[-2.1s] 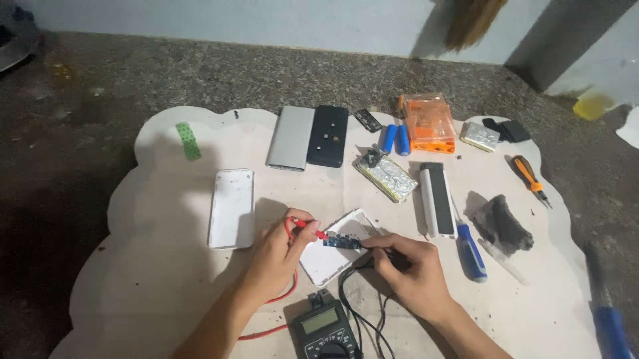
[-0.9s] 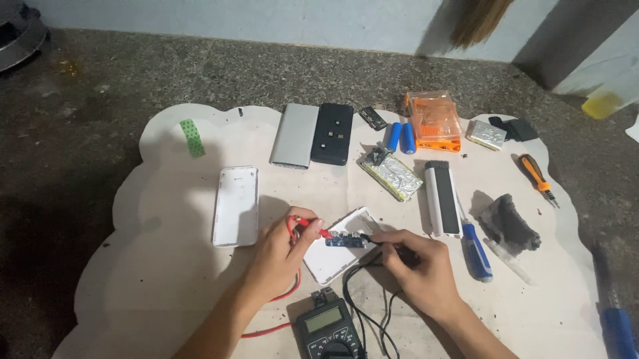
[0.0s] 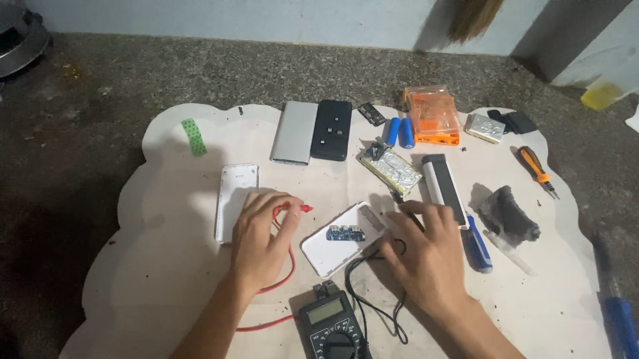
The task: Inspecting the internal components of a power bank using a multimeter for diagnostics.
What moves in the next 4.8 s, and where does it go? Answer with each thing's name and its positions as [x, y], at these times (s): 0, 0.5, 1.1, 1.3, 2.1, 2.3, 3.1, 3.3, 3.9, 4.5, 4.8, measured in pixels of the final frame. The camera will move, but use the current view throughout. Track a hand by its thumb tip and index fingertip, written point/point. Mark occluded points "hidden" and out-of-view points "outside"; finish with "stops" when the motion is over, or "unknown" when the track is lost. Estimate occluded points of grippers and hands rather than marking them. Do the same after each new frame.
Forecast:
red multimeter probe: [295, 207] [309, 213] [315, 222] stops
blue circuit board: [345, 233] [343, 237] [345, 242] [345, 241] [355, 240] [360, 233] [357, 205] [347, 204] [332, 201] [336, 207] [344, 205]
white power bank back shell: [236, 200] [236, 200] [229, 201] [230, 201] [249, 191] [282, 208] [322, 239] [320, 240] [318, 240] [327, 246] [324, 248]
left hand: [294, 208]/[302, 207] [313, 213]/[315, 208] [297, 217]/[297, 214] [301, 220]/[301, 215] [267, 210]/[238, 179] [310, 228]/[276, 190] [344, 253]/[331, 214] [344, 251]/[331, 212] [320, 224]/[327, 209] [331, 231]/[333, 212] [330, 231]/[330, 195]
right hand: [384, 239]/[391, 215] [353, 253]/[353, 225] [350, 252]/[348, 237] [350, 252]/[348, 236] [360, 249]/[356, 239] [366, 244]/[362, 234] [373, 223]/[368, 200] [364, 216]/[363, 202] [347, 209]/[356, 208] [359, 205]/[357, 216] [365, 202]/[359, 213]

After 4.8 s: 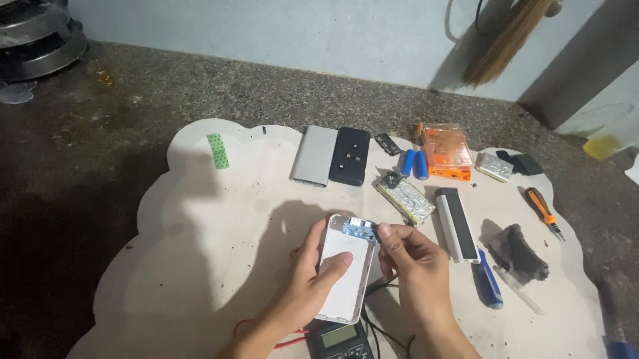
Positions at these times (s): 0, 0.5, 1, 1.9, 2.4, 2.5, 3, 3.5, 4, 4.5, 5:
blue circuit board: [360, 229] [352, 233] [350, 237] [353, 254] [359, 270] [351, 265] [352, 244] [379, 255] [357, 244] [372, 242] [372, 253]
white power bank back shell: [344, 269] [345, 275] [343, 280] [347, 290] [352, 279] [348, 283] [347, 284] [344, 287] [355, 284] [360, 287] [353, 297]
left hand: [350, 253]/[350, 218] [347, 251]/[342, 220] [344, 249]/[342, 228] [339, 259]/[344, 246] [342, 279]/[345, 254] [342, 273]/[345, 248] [335, 249]/[353, 238] [330, 246]/[344, 229] [340, 249]/[353, 232] [340, 244]/[355, 242] [340, 244]/[341, 270]
right hand: [383, 228]/[375, 237] [373, 233]/[377, 244] [371, 238]/[378, 250] [368, 261]/[370, 251] [365, 279]/[380, 254] [365, 271]/[375, 254] [365, 256]/[372, 242] [371, 259]/[387, 256] [344, 270]/[362, 232] [371, 253]/[379, 232] [367, 265]/[376, 242]

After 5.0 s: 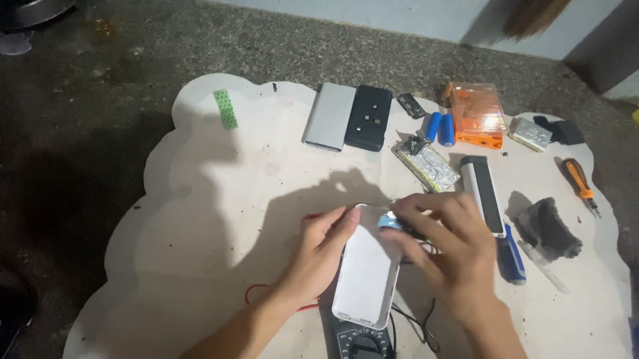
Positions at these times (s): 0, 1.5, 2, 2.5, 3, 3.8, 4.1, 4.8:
blue circuit board: [391, 221] [367, 219] [359, 237] [322, 191] [293, 174] [290, 170] [318, 181] [309, 185]
white power bank back shell: [367, 266] [356, 258] [371, 287] [341, 244] [312, 217] [303, 212] [315, 233] [320, 227]
large silver pouch battery: [427, 166] [427, 166] [427, 166] [427, 166] [424, 158] [382, 236] [329, 241] [321, 238]
left hand: [356, 211]/[356, 238] [352, 218]/[363, 217] [385, 243]/[396, 235] [330, 191]/[350, 205] [291, 166]/[309, 175] [283, 172]/[298, 159] [294, 180]/[328, 168] [286, 162]/[329, 177]
right hand: [385, 234]/[396, 210] [394, 225]/[387, 216] [386, 230]/[380, 231] [499, 180]/[494, 179] [420, 179]/[446, 156] [386, 272]/[382, 217] [301, 247]/[328, 211] [306, 211]/[332, 199]

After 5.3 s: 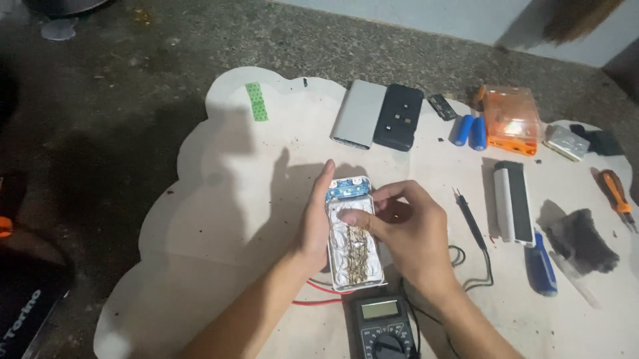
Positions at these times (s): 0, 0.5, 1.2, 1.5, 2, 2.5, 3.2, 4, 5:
blue circuit board: [348, 188] [355, 194] [359, 169] [360, 172] [363, 173] [357, 168] [311, 159] [334, 164] [343, 166]
white power bank back shell: [353, 234] [358, 240] [371, 212] [372, 212] [373, 212] [372, 213] [324, 200] [338, 206] [345, 205]
white power bank cover with window: [457, 218] [457, 218] [457, 218] [457, 218] [457, 218] [457, 218] [413, 239] [419, 223] [419, 220]
large silver pouch battery: [354, 242] [361, 248] [376, 220] [379, 221] [380, 221] [382, 221] [331, 209] [343, 214] [350, 215]
left hand: [327, 165]/[377, 197] [347, 174]/[373, 199] [366, 192]/[368, 179] [381, 190]/[372, 187] [391, 201]/[370, 193] [384, 186]/[363, 172] [324, 176]/[342, 168] [351, 186]/[358, 181] [362, 191]/[365, 187]
right hand: [347, 216]/[377, 202] [355, 223]/[386, 196] [382, 236]/[373, 206] [366, 236]/[366, 200] [364, 253]/[368, 201] [374, 259]/[372, 200] [446, 215]/[458, 201] [459, 209]/[454, 197] [458, 204]/[448, 192]

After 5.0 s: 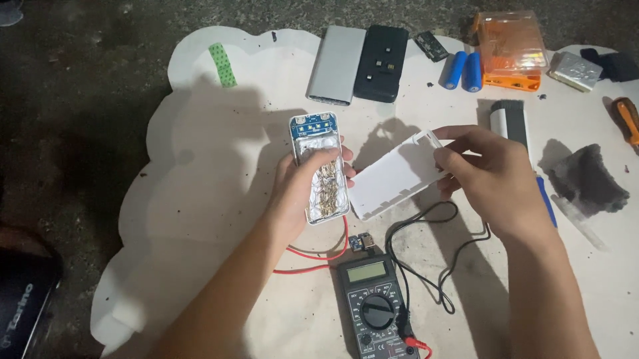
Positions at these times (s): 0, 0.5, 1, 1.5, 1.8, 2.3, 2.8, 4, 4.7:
blue circuit board: [313, 125] [315, 126] [316, 127] [362, 146] [364, 147] [370, 153] [373, 156] hidden [371, 169]
white power bank back shell: [321, 168] [321, 170] [323, 172] [353, 192] [355, 195] [355, 203] [356, 194] [354, 181] [370, 208]
white power bank cover with window: [397, 176] [387, 181] [374, 179] [359, 191] [359, 194] [364, 202] [364, 193] [361, 182] [373, 207]
left hand: [336, 150]/[342, 146] [335, 153]/[341, 144] [316, 138]/[349, 156] [318, 143]/[374, 139] [333, 151]/[396, 162] [395, 245]/[392, 185] [379, 225]/[381, 181] [360, 198]/[369, 141] [390, 201]/[402, 174]
right hand: [443, 153]/[433, 141] [413, 189]/[401, 132] [373, 205]/[374, 151] [336, 156]/[379, 135] [341, 157]/[377, 136] [352, 167]/[384, 139] [349, 175]/[381, 133] [332, 219]/[380, 137] [390, 169]/[380, 143]

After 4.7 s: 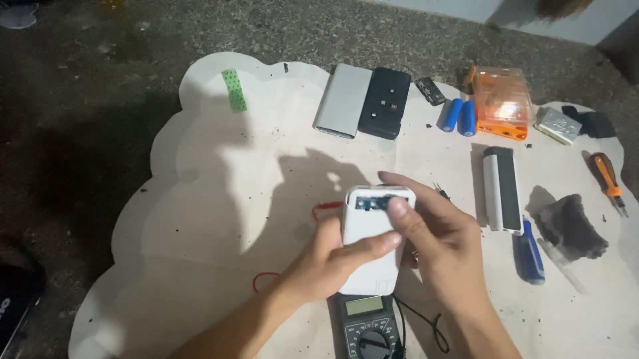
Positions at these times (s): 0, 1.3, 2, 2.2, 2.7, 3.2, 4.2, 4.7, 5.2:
blue circuit board: [375, 203] [336, 167] [351, 171] [353, 171] [350, 174] [341, 174] [325, 157] hidden hidden
white power bank back shell: [372, 241] [336, 215] [356, 215] [357, 217] [351, 220] [340, 220] [352, 182] [372, 215] [381, 215]
white power bank cover with window: [375, 240] [349, 215] [363, 213] [364, 215] [358, 219] [343, 220] [353, 181] [373, 208] [382, 208]
left hand: [393, 237]/[403, 210] [313, 172]/[359, 164] [337, 178]/[349, 152] [343, 180]/[352, 153] [340, 182]/[348, 162] [349, 192]/[344, 158] [344, 182]/[352, 183] [356, 230]/[346, 211] [371, 230]/[369, 201]
right hand: [394, 206]/[384, 180] [339, 243]/[367, 181] [364, 226]/[366, 189] [364, 229]/[367, 190] [357, 237]/[361, 207] [332, 235]/[359, 202] [353, 239]/[370, 201] [403, 227]/[402, 196] [410, 239]/[408, 203]

